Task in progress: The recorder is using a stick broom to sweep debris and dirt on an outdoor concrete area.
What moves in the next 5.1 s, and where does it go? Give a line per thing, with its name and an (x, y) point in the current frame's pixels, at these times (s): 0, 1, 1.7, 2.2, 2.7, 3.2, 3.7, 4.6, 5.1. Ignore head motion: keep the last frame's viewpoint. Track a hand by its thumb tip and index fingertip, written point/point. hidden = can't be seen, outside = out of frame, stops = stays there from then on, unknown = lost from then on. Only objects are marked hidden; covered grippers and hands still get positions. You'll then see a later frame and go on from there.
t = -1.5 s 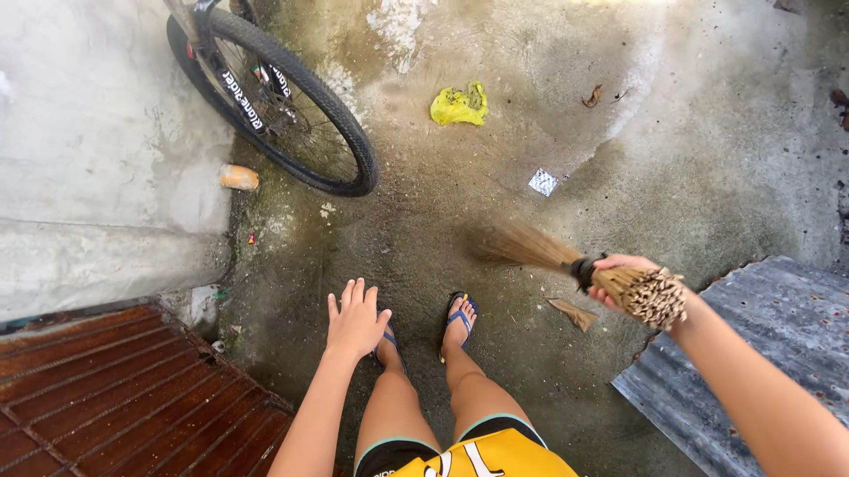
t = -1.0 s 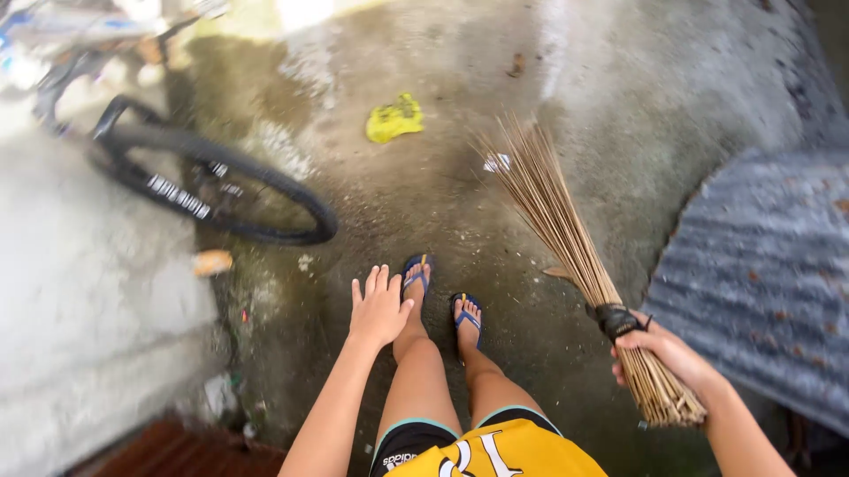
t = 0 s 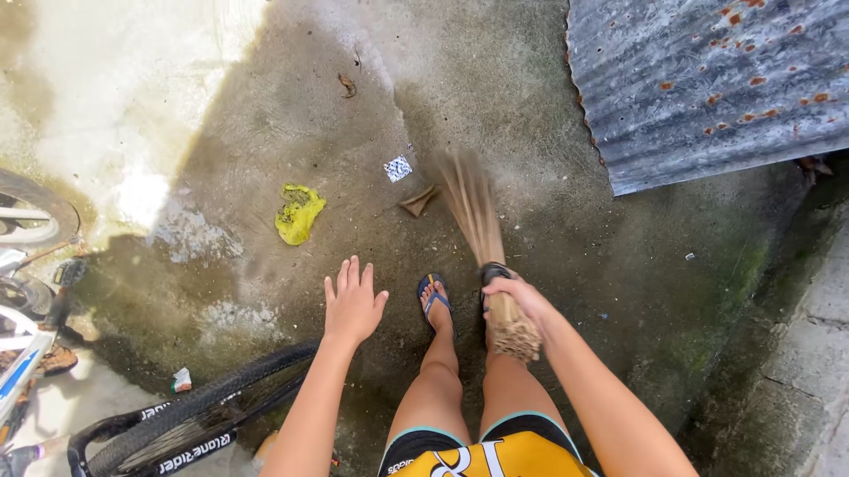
stick broom: (491, 258) (373, 205) (455, 165) (562, 84) (449, 89) (450, 12) (408, 21) outside outside
blue and white patterned wrapper: (397, 168) (350, 126) (339, 98) stops
long brown dry leaf: (419, 201) (277, 169) (200, 149) stops
left hand: (384, 294)/(367, 264) (345, 299)/(323, 274) (361, 225)/(336, 207) (372, 175)/(348, 159) (324, 87)/(306, 63) (270, 56)/(254, 35) outside outside outside
right hand: (487, 288)/(489, 277) (382, 226)/(381, 237) (427, 187)/(425, 202) (593, 88)/(581, 117) (426, 113)/(448, 114) (450, 34)/(462, 40) (394, 42)/(409, 44) outside outside

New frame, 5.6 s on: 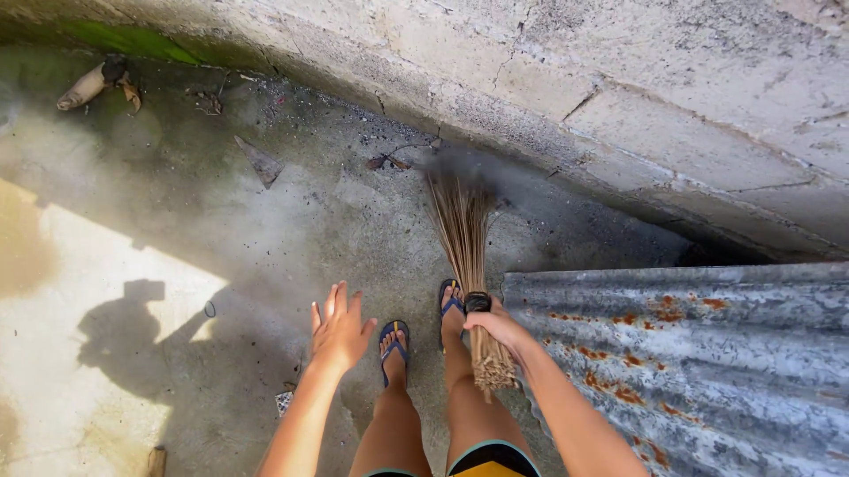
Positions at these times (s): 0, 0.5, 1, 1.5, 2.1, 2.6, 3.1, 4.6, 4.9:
stick broom: (474, 285) (540, 270) (437, 284) (519, 242) (355, 255) (409, 281) (311, 282) (220, 230) (165, 200)
left hand: (372, 322)/(356, 292) (368, 312)/(350, 287) (322, 310)/(301, 287) (313, 301)/(296, 277) (298, 311)/(279, 289) (279, 316)/(261, 295) (210, 336)/(185, 326) (182, 307)/(166, 307) (161, 271)/(145, 274)
right hand: (469, 322)/(479, 298) (528, 292)/(532, 308) (451, 318)/(460, 310) (503, 251)/(506, 270) (365, 288)/(375, 272) (402, 305)/(415, 316) (336, 308)/(346, 316) (228, 255)/(244, 255) (181, 213)/(209, 212)

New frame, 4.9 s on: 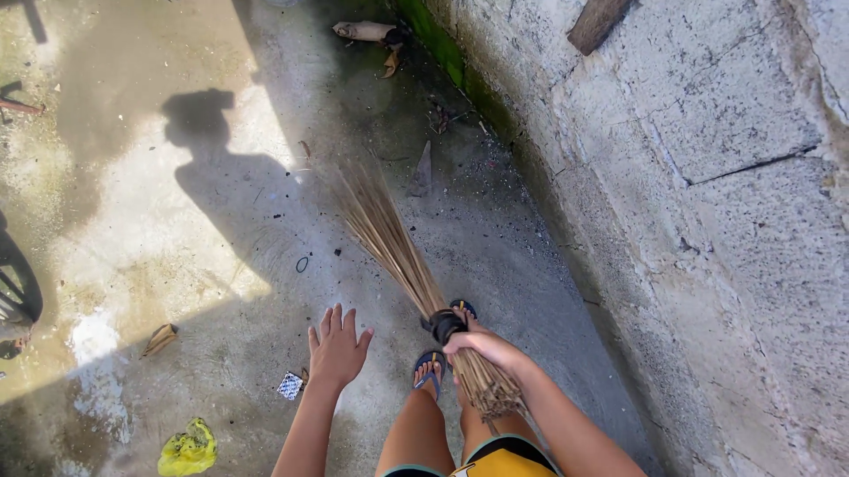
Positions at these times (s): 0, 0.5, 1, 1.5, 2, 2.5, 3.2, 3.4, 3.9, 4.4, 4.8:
stick broom: (432, 305) (571, 330) (368, 219) (455, 208) (360, 196) (432, 148) (408, 61) (361, 76) (349, 14) outside outside
curled orange dry leaf: (391, 62) (391, 62) (391, 62) (391, 62) (391, 62) (391, 62) (391, 62) outside (248, 56) stops
left hand: (370, 331)/(350, 310) (399, 257)/(387, 230) (321, 183)/(315, 156) (293, 178)/(288, 156) (286, 180)/(283, 159) (273, 179)/(264, 159) (291, 120)/(276, 108) (294, 106)/(279, 95) (250, 61)/(237, 52) (189, 3)/outside outside
right hand: (449, 347)/(450, 332) (569, 346)/(559, 364) (355, 241)/(366, 235) (435, 229)/(455, 225) (366, 235)/(378, 210) (416, 164)/(427, 173) (400, 84)/(414, 82) (358, 102)/(372, 93) (337, 27)/(362, 32) outside outside

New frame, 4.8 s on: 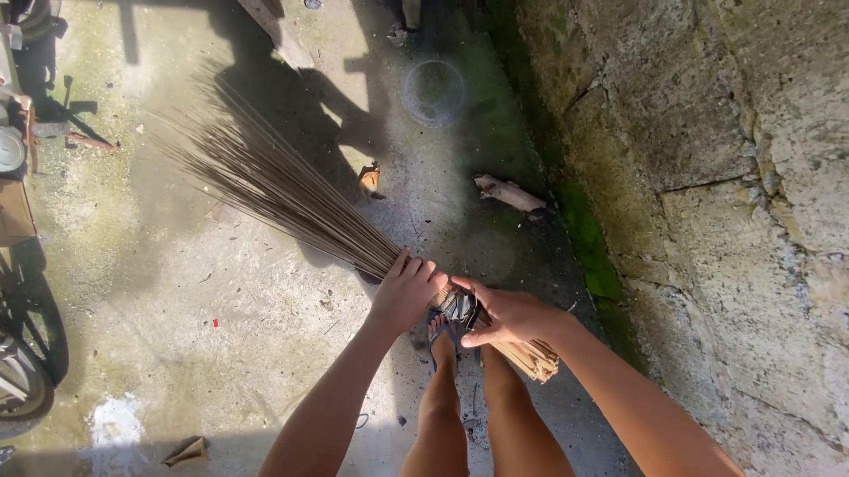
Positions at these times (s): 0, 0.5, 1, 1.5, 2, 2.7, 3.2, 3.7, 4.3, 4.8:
stick broom: (378, 258) (362, 263) (385, 257) (358, 280) (317, 308) (121, 208) (8, 82) outside outside (79, 64)
short wooden log: (511, 195) (511, 195) (505, 196) (477, 181) (440, 115) outside outside outside outside outside
left hand: (427, 288)/(435, 280) (400, 253)/(396, 241) (415, 244)/(409, 232) (396, 255)/(385, 241) (350, 271)/(327, 254) (153, 177)/(109, 170) (52, 38)/outside outside outside outside
right hand: (458, 350)/(457, 278) (507, 215)/(524, 189) (508, 210)/(509, 184) (484, 204)/(489, 171) (454, 155)/(453, 95) outside outside outside outside outside

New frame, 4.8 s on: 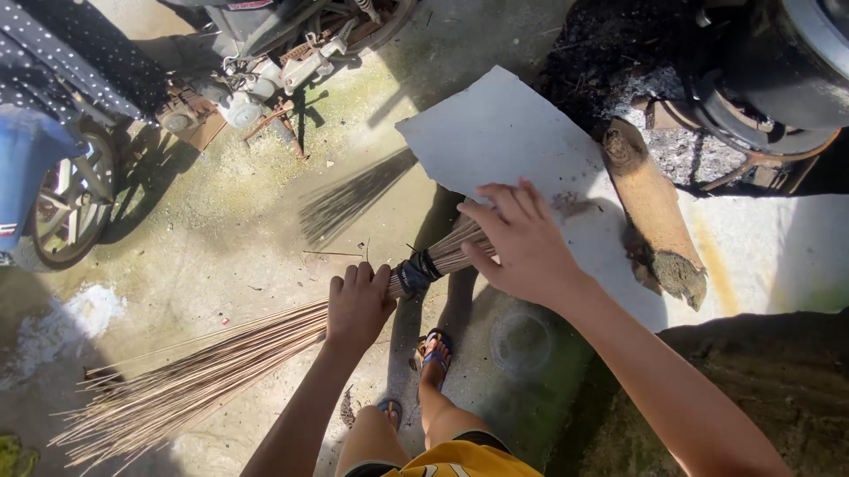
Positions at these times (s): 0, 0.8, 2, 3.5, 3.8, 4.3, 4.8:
stick broom: (318, 321) outside outside outside outside outside outside
left hand: (391, 301)/(383, 278) outside outside outside outside outside outside
right hand: (476, 237)/(473, 201) outside outside outside outside outside outside

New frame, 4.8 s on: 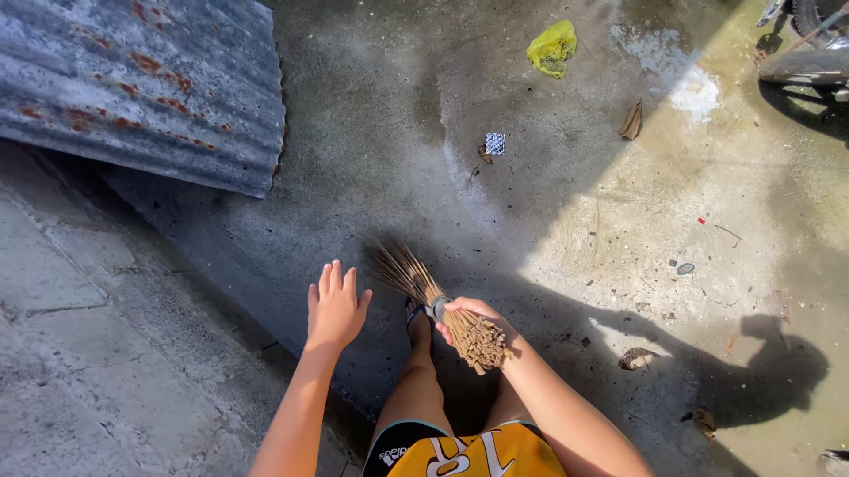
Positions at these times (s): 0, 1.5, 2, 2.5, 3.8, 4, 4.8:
stick broom: (432, 302) (622, 169) outside outside outside outside outside
yellow plastic bag: (552, 48) (552, 48) (552, 48) (552, 48) outside outside outside
blue and white patterned wrapper: (495, 143) (652, 141) (693, 266) (714, 332) stops
long brown dry leaf: (631, 121) (631, 121) (631, 121) (631, 121) outside outside (722, 124)
left hand: (368, 292)/(350, 268) (407, 71)/(400, 47) outside outside outside outside outside
right hand: (450, 305)/(442, 313) (623, 178)/(608, 190) outside outside/(490, 14) outside/(641, 7) outside outside

